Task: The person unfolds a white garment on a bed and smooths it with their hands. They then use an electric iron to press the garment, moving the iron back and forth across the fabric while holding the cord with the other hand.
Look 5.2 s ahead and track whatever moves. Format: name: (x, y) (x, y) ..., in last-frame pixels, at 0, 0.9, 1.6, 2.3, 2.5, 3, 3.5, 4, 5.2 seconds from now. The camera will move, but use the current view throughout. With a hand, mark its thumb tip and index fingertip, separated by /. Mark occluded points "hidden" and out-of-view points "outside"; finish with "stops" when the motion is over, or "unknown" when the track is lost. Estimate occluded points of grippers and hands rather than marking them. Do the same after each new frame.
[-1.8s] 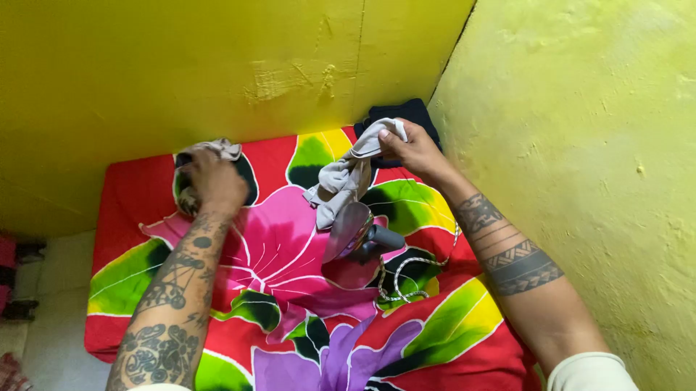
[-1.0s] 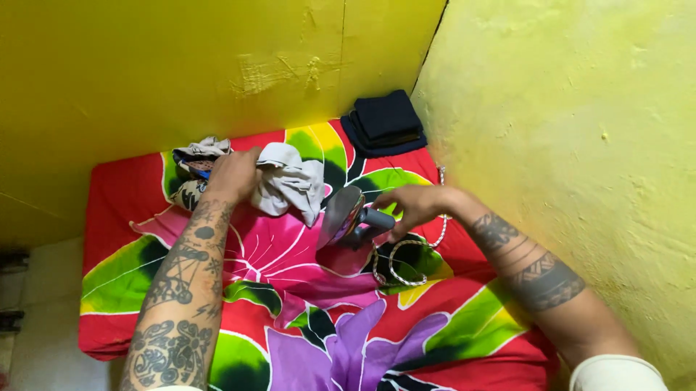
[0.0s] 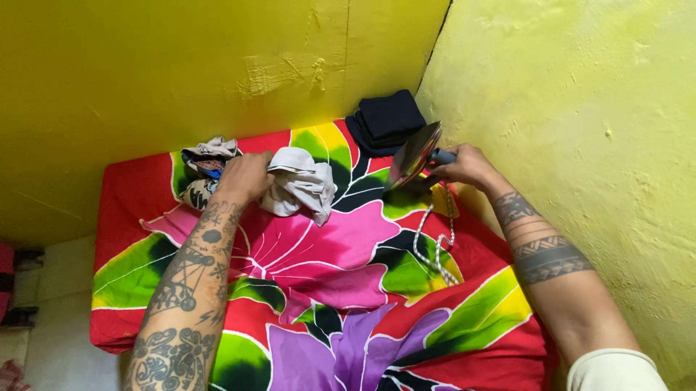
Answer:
white garment: (300, 185) (303, 184) (316, 177) (308, 174) (299, 175) (311, 157) (343, 182) (346, 174) (337, 203)
electric iron with cord: (416, 160) (435, 143) stops
left hand: (268, 174)/(269, 166) (278, 181)/(281, 169) (301, 151)/(314, 144) (284, 136)/(300, 127) (243, 129)/(254, 124) (243, 146)/(246, 139) (331, 182)/(329, 155) (314, 180)/(322, 174) (322, 187)/(326, 182)
right hand: (432, 174)/(436, 166) (457, 147)/(474, 135) (345, 209)/(347, 180) (339, 206)/(343, 206) (352, 190)/(355, 187) (388, 115)/(389, 111) (341, 139)/(337, 153) (371, 123)/(366, 127) (333, 181)/(332, 186)

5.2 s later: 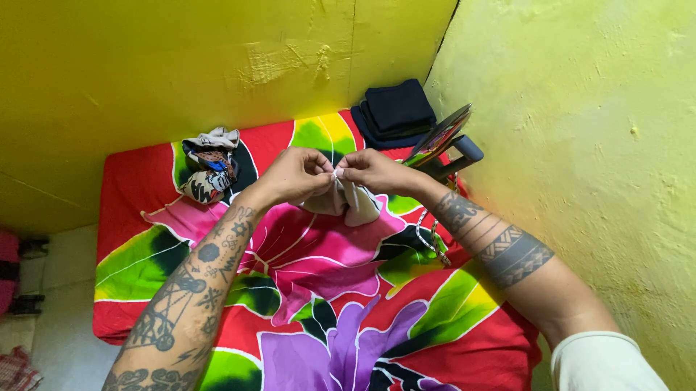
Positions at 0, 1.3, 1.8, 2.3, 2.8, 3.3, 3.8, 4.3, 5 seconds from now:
white garment: (344, 198) (341, 195) (313, 154) (343, 137) (325, 207) (334, 215) (334, 219) (334, 221) (330, 210)
left hand: (328, 182)/(333, 176) (323, 175)/(330, 166) (254, 126)/(259, 118) (272, 127)/(274, 132) (266, 172)/(266, 168) (254, 169)/(256, 168) (294, 205)/(290, 188) (290, 206)/(281, 199) (265, 176)/(263, 169)
right hand: (340, 175)/(338, 181) (343, 167)/(342, 165) (377, 156)/(378, 146) (411, 92)/(408, 88) (396, 148)/(393, 138) (391, 150)/(388, 135) (377, 151)/(378, 146) (376, 153)/(384, 144) (388, 149)/(381, 126)

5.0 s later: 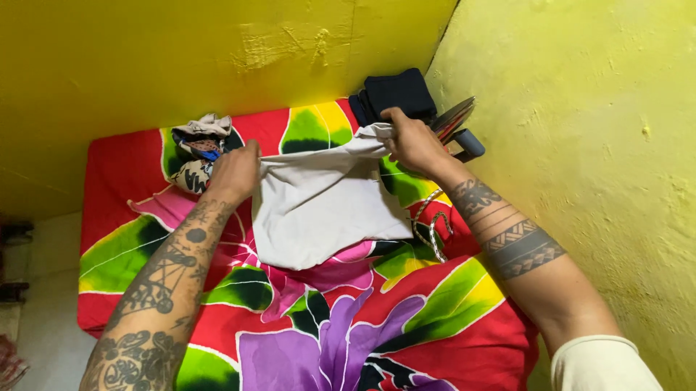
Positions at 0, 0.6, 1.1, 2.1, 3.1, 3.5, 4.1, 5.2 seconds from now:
white garment: (326, 203) (324, 215) (324, 215) (316, 210) (327, 181) (319, 188) (321, 162) (331, 156)
left hand: (260, 167)/(257, 159) (254, 196)/(255, 183) (253, 196)/(256, 187) (245, 172)/(242, 172) (248, 150)/(249, 138) (244, 150)/(249, 135) (240, 135)/(241, 115) (245, 159)/(238, 155)
right hand: (387, 142)/(381, 118) (384, 184)/(380, 177) (375, 176)/(375, 164) (362, 160)/(358, 152) (396, 129)/(387, 112) (382, 177)/(371, 163) (399, 122)/(400, 94) (403, 105)/(406, 100)

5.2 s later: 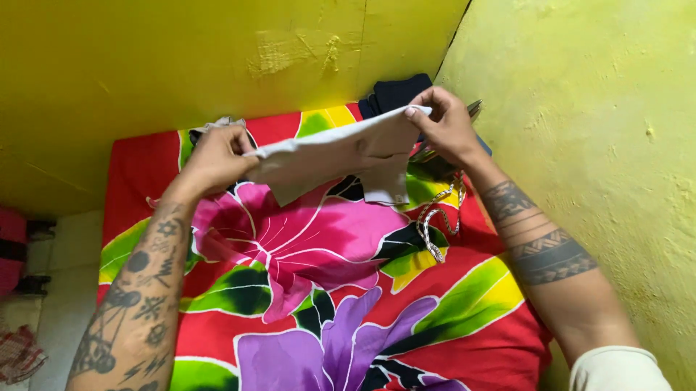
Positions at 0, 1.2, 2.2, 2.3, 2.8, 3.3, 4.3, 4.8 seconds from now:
white garment: (339, 160) (329, 221) (331, 223) (332, 223) (334, 226) (337, 227) (328, 224) (328, 222)
left hand: (257, 162)/(251, 158) (258, 188)/(256, 179) (264, 203)/(259, 208) (269, 208)/(259, 211) (321, 210)/(312, 182) (341, 207)/(329, 183) (265, 195)/(264, 188) (260, 192)/(261, 187)
right hand: (409, 111)/(412, 106) (379, 155)/(381, 147) (388, 196)/(386, 190) (391, 201)/(387, 194) (350, 200)/(346, 174) (365, 186)/(368, 162) (359, 191)/(360, 167) (366, 191)/(364, 168)

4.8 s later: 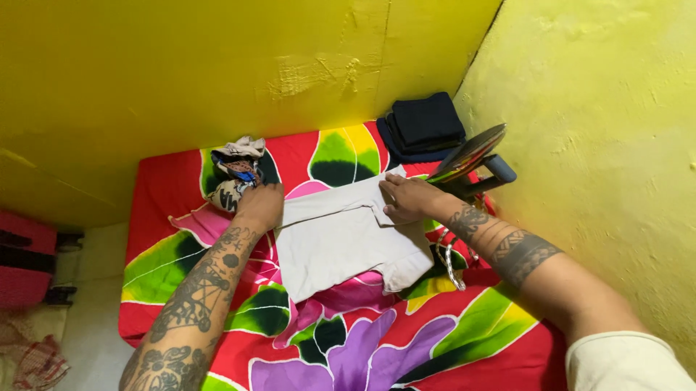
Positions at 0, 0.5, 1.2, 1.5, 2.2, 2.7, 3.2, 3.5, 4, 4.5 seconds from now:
white garment: (344, 236) (359, 234) (359, 234) (358, 236) (355, 237) (353, 237) (354, 237) (350, 240) (343, 239) (343, 239)
electric iron with cord: (473, 165) (461, 170) (471, 164) (460, 159) (445, 185) (439, 188) (430, 188) (414, 194) (396, 201) (384, 193)
left hand: (277, 205)/(278, 199) (345, 202)/(345, 189) (362, 224)/(366, 196) (371, 213)/(375, 203) (386, 203)/(381, 203) (387, 216)/(382, 211) (392, 231)/(382, 227) (367, 214)/(363, 210) (316, 216)/(315, 197) (316, 219)/(315, 197)
right hand: (383, 207)/(382, 182) (478, 148)/(486, 134) (480, 188)/(491, 176) (460, 167)/(468, 163) (444, 160)/(458, 174) (432, 165)/(447, 177) (425, 177)/(432, 179) (411, 180)/(416, 186) (387, 178)/(395, 168) (376, 164)/(382, 139)

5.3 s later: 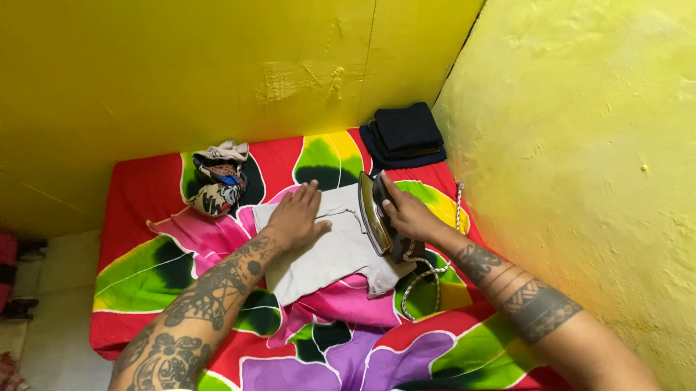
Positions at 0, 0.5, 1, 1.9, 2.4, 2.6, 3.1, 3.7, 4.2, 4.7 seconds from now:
electric iron with cord: (380, 216) (371, 199) (370, 201) (375, 209) (373, 209) (375, 208) (371, 211) (383, 206) (390, 209) (388, 209)
left hand: (335, 227)/(318, 196) (341, 232)/(326, 200) (325, 222)/(303, 201) (285, 204)/(285, 203) (267, 212)/(269, 203) (261, 215)/(262, 208) (261, 214)/(261, 211) (326, 198)/(320, 178) (404, 182)/(381, 190) (404, 169)/(384, 185)
right hand: (383, 203)/(381, 174) (375, 181)/(372, 157) (373, 182)/(371, 157) (378, 195)/(372, 168) (376, 199)/(363, 174) (380, 194)/(370, 167) (374, 199)/(360, 174) (404, 171)/(404, 168) (447, 230)/(450, 236) (438, 256)/(435, 254)

